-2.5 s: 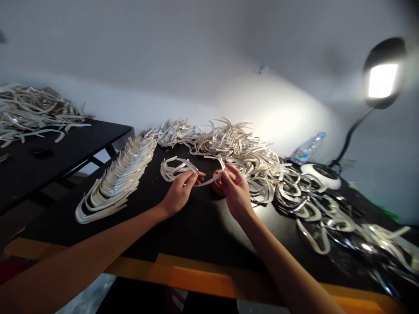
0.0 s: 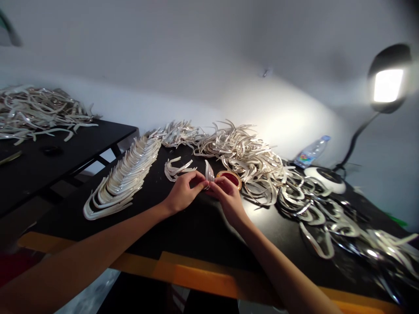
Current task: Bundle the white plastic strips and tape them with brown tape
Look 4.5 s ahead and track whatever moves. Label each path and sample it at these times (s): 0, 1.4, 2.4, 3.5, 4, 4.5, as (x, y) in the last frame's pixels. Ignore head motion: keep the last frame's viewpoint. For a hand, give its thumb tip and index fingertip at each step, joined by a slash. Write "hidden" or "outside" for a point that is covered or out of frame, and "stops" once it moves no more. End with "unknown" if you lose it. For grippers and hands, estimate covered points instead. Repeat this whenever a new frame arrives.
small bundle of white plastic strips: (209, 176) (203, 202) (203, 201) (205, 203) (207, 206) (209, 205)
roll of brown tape: (228, 181) (228, 181) (228, 181) (227, 183) (215, 177) (215, 179)
left hand: (209, 182)/(206, 184) (205, 193)/(201, 193) (203, 202)/(208, 193) (203, 208)/(213, 201) (200, 207)/(210, 205) (203, 209)/(215, 205)
right hand: (211, 184)/(212, 185) (201, 195)/(211, 197) (206, 196)/(206, 191) (234, 180)/(237, 183) (225, 180)/(225, 176) (225, 183)/(224, 169)

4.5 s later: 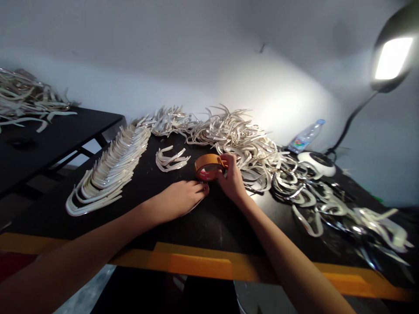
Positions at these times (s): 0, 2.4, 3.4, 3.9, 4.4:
right hand: (219, 170)/(219, 156) (214, 167)/(217, 166) (214, 166)/(208, 149) stops

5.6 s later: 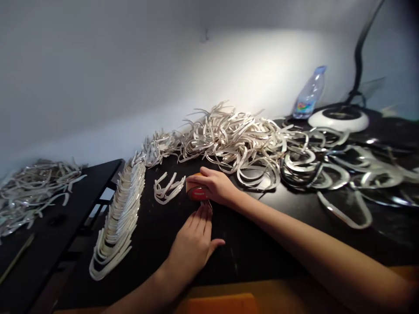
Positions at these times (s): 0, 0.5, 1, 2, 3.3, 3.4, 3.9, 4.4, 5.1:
small bundle of white plastic strips: (206, 207) (208, 210) (204, 213) (202, 212) (201, 208) (201, 208) (200, 206) (195, 207) (199, 192)
roll of brown tape: (198, 188) (201, 186) (194, 189) (191, 201) (191, 196) (191, 196) (193, 194) (188, 197) (223, 176)
left hand: (222, 239)/(212, 212) (203, 231)/(211, 221) (200, 233)/(209, 219) (199, 225)/(206, 216) (209, 242)/(206, 216) (209, 241)/(206, 216) (207, 240)/(205, 215) (202, 234)/(202, 215) (190, 205)/(192, 201)
right hand: (196, 187)/(187, 180) (196, 187)/(189, 178) (207, 184)/(194, 175) (210, 191)/(196, 179) (208, 187)/(196, 175) (203, 190)/(194, 179) (212, 186)/(197, 176) (202, 191)/(193, 179) (232, 169)/(228, 161)

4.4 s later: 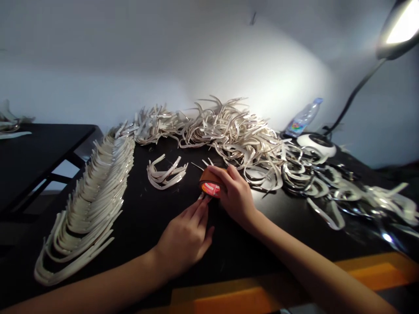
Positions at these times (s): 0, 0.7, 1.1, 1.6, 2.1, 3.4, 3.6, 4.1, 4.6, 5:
small bundle of white plastic strips: (204, 197) (209, 182) (211, 179) (211, 183) (210, 182) (216, 181) (216, 183) (214, 184) (214, 186) (216, 187)
roll of brown tape: (213, 183) (242, 168) (235, 222) (230, 222) stops
left hand: (212, 227)/(212, 207) (197, 194)/(199, 191) (192, 191)/(196, 193) (189, 194)/(192, 196) (201, 197)/(202, 197) (200, 196)/(200, 196) (200, 196)/(200, 196) (201, 200)/(207, 196) (203, 202)/(209, 198) (207, 204)/(209, 205)
right hand: (218, 180)/(210, 166) (248, 164)/(243, 155) (227, 211)/(212, 210) (231, 179)/(225, 179) (234, 167)/(229, 170) (219, 188)/(224, 187) (224, 186)/(228, 186) (216, 200)/(223, 197) (215, 202)/(223, 199) (213, 208)/(218, 200)

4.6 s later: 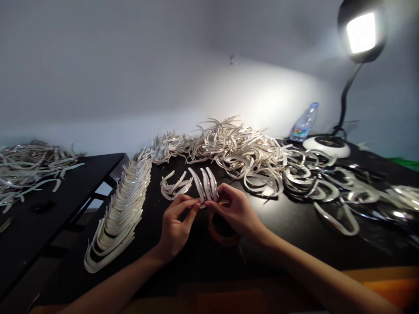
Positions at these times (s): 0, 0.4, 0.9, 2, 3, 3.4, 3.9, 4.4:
right hand: (206, 204)/(215, 203) (205, 209)/(211, 204) (203, 207)/(204, 202) (205, 204)/(210, 206) (213, 186)/(220, 190) (212, 188)/(218, 191) (210, 187)/(215, 190) (209, 189)/(214, 192)

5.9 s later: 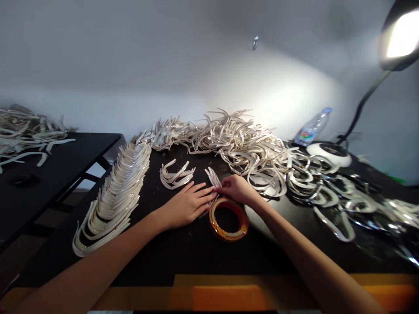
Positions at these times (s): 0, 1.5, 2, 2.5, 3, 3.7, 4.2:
small bundle of white plastic strips: (215, 185) (212, 197) (209, 205) (209, 206) (210, 203) (208, 208) (207, 202)
roll of brown tape: (228, 219) (231, 180) (222, 185) (215, 187) (221, 186) (214, 192) (216, 197)
left hand: (209, 207)/(220, 196) (212, 207)/(218, 193) (211, 209)/(214, 185) (211, 208)/(211, 171) (212, 210)/(218, 176) (209, 215)/(219, 187) (209, 217)/(221, 188)
right hand: (212, 189)/(224, 194) (233, 174)/(239, 170) (226, 182)/(221, 171) (217, 187)/(210, 177) (221, 186)/(216, 175) (214, 192)/(204, 183) (217, 194)/(210, 183)

